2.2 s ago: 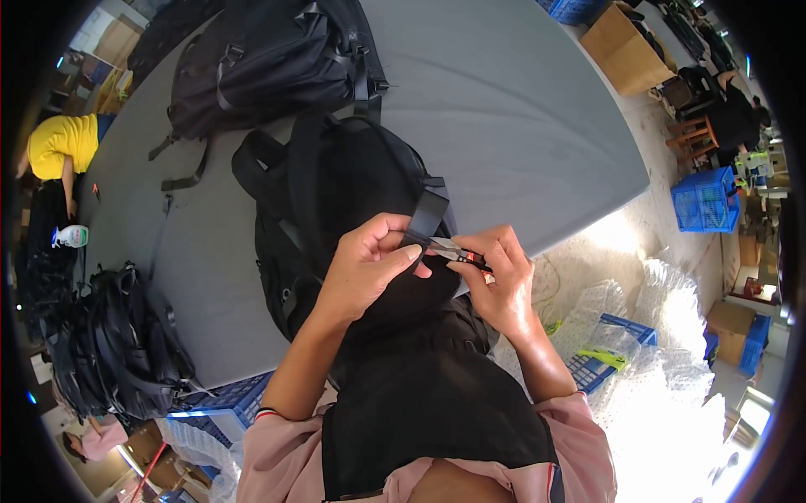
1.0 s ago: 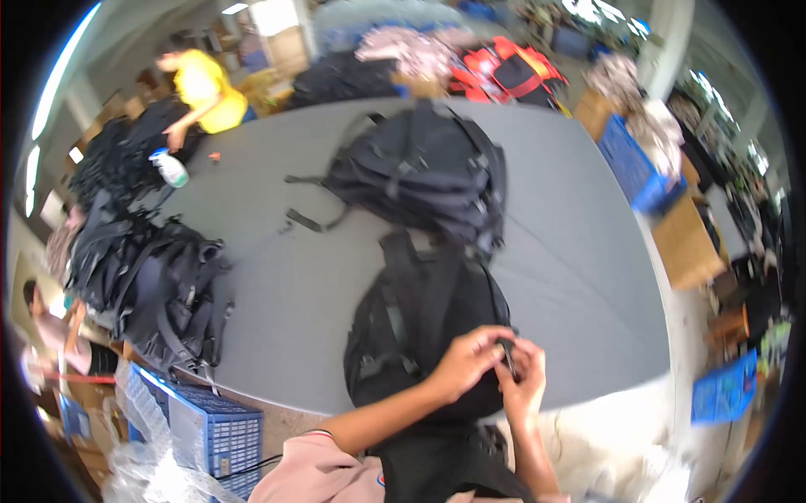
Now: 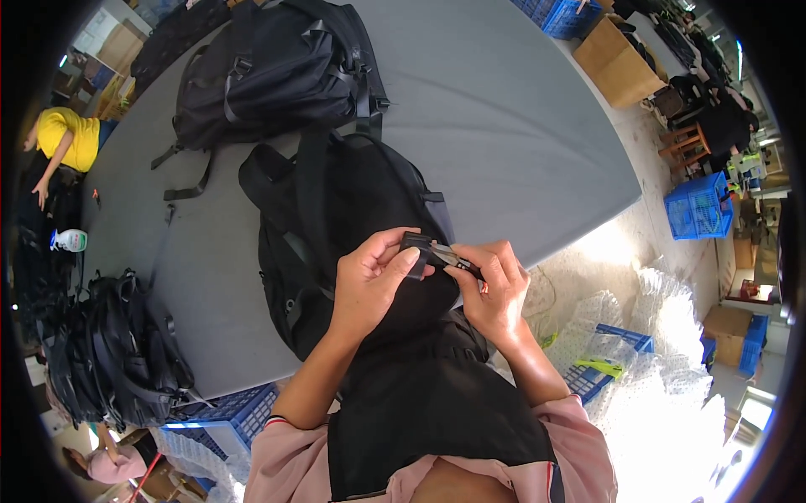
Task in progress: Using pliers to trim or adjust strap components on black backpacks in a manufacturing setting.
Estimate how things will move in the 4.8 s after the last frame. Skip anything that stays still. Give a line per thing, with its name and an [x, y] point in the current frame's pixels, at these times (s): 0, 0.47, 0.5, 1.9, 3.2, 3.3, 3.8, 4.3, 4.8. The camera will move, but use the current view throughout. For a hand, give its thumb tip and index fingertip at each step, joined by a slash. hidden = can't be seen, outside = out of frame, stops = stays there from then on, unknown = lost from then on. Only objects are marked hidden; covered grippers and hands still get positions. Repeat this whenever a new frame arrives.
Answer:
black thread snips with orange cord: [457, 262] [465, 261] [461, 262] [504, 241] [402, 159] [377, 164] [171, 94] [241, 226] [272, 258]
black backpack: [353, 226] [353, 229] [353, 230] [355, 234] [327, 239] [308, 245] [134, 228] [116, 323] [114, 334]
left hand: [413, 250]/[418, 231] [414, 255]/[418, 237] [414, 256]/[418, 237] [275, 210]/[249, 205] [259, 337]/[263, 310] [236, 319]/[239, 294] [118, 366]/[118, 344] [126, 364]/[130, 346] [124, 376]/[123, 354]
right hand: [455, 263]/[461, 249] [454, 261]/[461, 246] [451, 262]/[457, 247] [481, 233]/[466, 238] [391, 204]/[362, 162] [371, 214]/[336, 171] [155, 142]/[151, 114] [231, 241]/[229, 241] [267, 276]/[267, 277]

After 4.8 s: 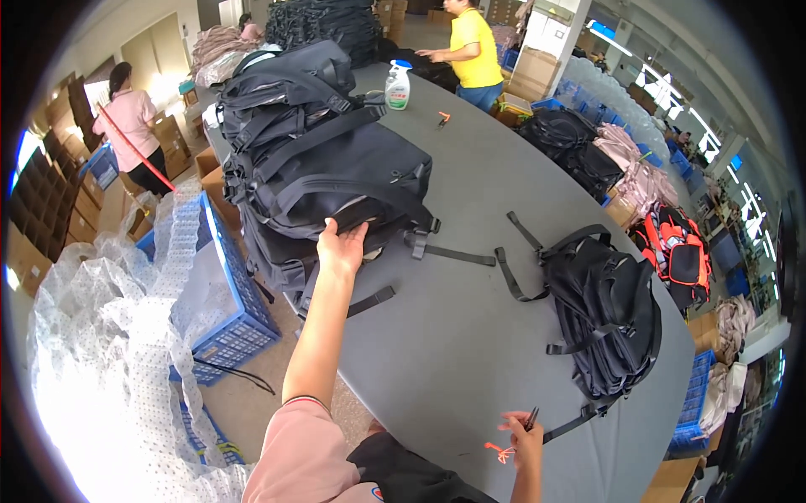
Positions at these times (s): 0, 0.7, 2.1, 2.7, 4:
black thread snips with orange cord: [530, 421] [534, 445] [647, 384] [574, 489] [588, 390]
black backpack: [343, 179] [328, 198] stops
black backpack: [594, 317] [594, 317] [614, 325] [546, 425] [532, 443]
left hand: [324, 219]/[346, 214] [409, 351]/[410, 334] [609, 338]/[625, 310] [459, 489]/[464, 474] [569, 369]/[567, 368]
right hand: [513, 419]/[508, 417] [520, 442]/[515, 438] [648, 374]/[647, 375] [566, 486]/[569, 488] [582, 392]/[588, 387]

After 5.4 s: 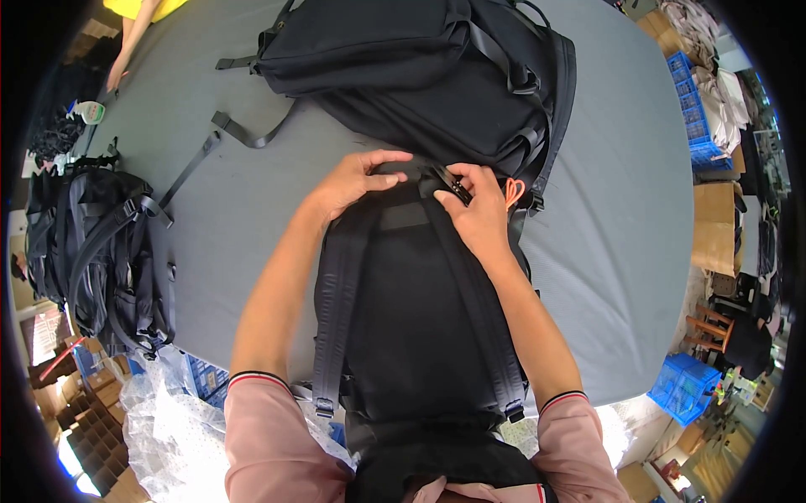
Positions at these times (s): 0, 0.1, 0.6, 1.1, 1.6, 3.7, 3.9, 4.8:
black thread snips with orange cord: [457, 186] [443, 191] [458, 198] [449, 189] [444, 187] [426, 171] [417, 189] [416, 175]
left hand: [399, 180]/[409, 160] [400, 175]/[406, 161] [418, 164]/[414, 168] [416, 159]/[410, 169] [419, 157]/[411, 168] [389, 194]/[386, 178] [388, 192]/[377, 176] [388, 192]/[369, 173]
right hand: [446, 191]/[452, 174] [441, 194]/[447, 175] [441, 202]/[446, 190] [450, 196]/[451, 180] [454, 195]/[452, 179] [421, 180]/[424, 160] [423, 197]/[422, 179] [413, 182]/[419, 178]

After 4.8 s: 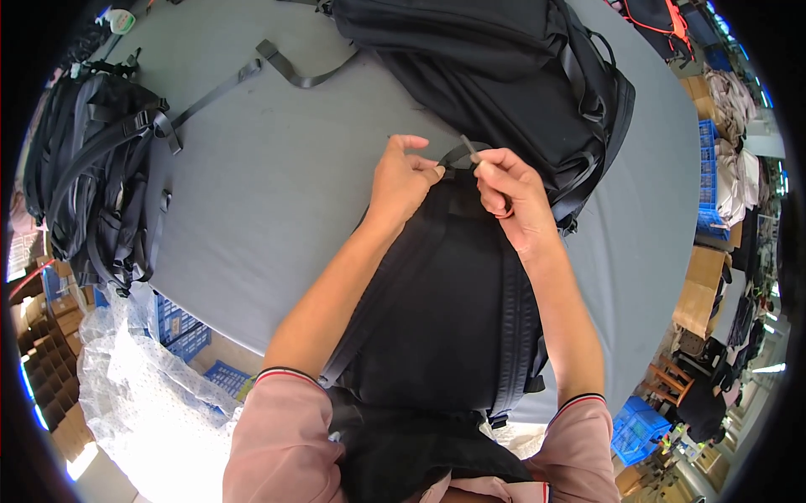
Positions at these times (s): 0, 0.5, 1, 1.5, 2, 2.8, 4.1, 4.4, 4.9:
black thread snips with orange cord: [480, 162] [469, 175] [465, 174] [467, 176] [466, 177] [472, 149] [513, 203] [500, 190] [504, 185]
left hand: [440, 170]/[421, 146] [441, 170]/[421, 144] [441, 171]/[422, 143] [441, 170]/[422, 143] [443, 169]/[422, 143] [456, 182]/[444, 167] [477, 160]/[466, 156] [480, 151]/[475, 151] [472, 139]/[467, 150]
right hand: [477, 168]/[479, 166] [470, 184]/[476, 171] [470, 184]/[473, 171] [468, 184]/[474, 172] [468, 186]/[478, 179] [489, 156]/[482, 147] [503, 205]/[508, 190] [491, 191]/[492, 180] [498, 193]/[512, 176]

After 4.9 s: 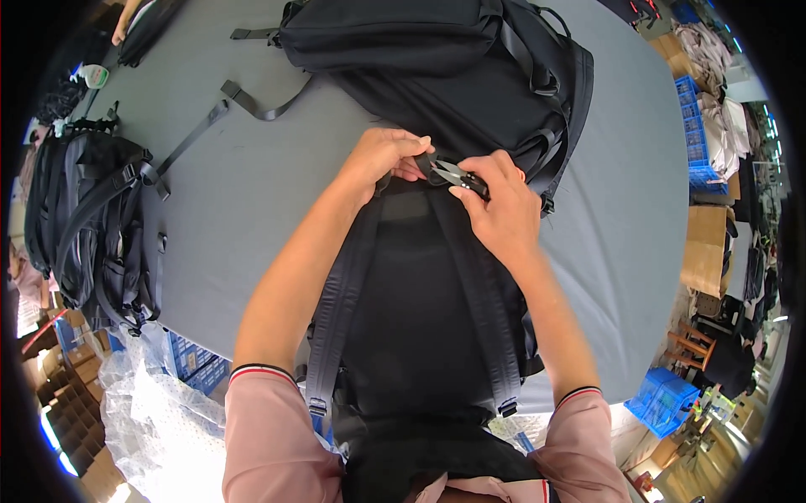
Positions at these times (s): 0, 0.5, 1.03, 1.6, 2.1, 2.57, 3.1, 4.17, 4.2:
black thread snips with orange cord: [463, 179] [456, 174] [472, 211] [489, 203] [538, 342] [550, 381] [521, 329] [525, 347] [525, 348]
black backpack: [416, 296] [421, 294] [416, 296] [425, 311] [446, 395] [446, 396] [450, 389] [452, 380] [452, 381]
left hand: [428, 140]/[428, 152] [430, 137]/[429, 150] [420, 181]/[411, 171] [445, 172]/[423, 170] [481, 331]/[485, 301] [473, 350]/[478, 332] [493, 353]/[487, 319] [481, 334]/[491, 313] [481, 334]/[492, 313]
right hand: [460, 188]/[470, 168] [458, 182]/[462, 169] [459, 217]/[474, 200] [463, 224]/[456, 219] [494, 351]/[492, 335] [536, 373]/[549, 368] [505, 329]/[522, 329] [522, 358]/[536, 346] [522, 359]/[536, 346]

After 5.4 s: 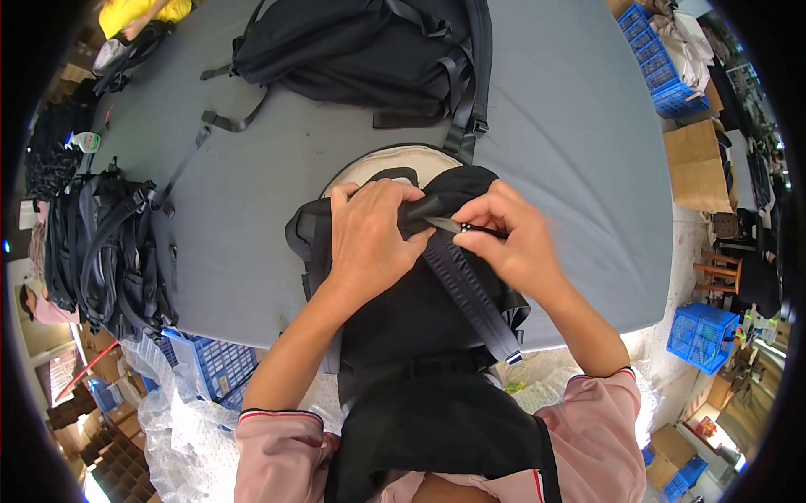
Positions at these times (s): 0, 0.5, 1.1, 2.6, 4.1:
black thread snips with orange cord: [462, 228] [460, 226] [452, 210] [521, 214] [377, 223]
black backpack: [405, 279] [405, 277] [396, 246] [392, 238] [389, 244]
left hand: [422, 228]/[413, 201] [421, 226]/[412, 194] [324, 176]/[330, 184] [324, 328]/[330, 308] [321, 177]/[343, 202]
right hand: [462, 240]/[470, 219] [460, 239]/[466, 219] [434, 221]/[457, 217] [500, 206]/[501, 204] [358, 238]/[368, 225]

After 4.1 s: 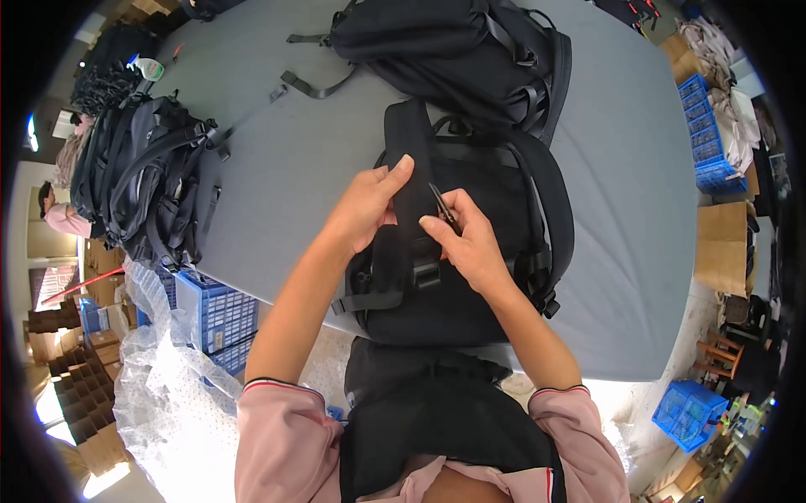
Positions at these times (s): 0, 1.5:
black thread snips with orange cord: [446, 211] [448, 285]
black backpack: [451, 233] [432, 263]
left hand: [409, 156]/[417, 186] [410, 286]/[417, 260]
right hand: [426, 220]/[437, 211] [447, 291]/[456, 277]

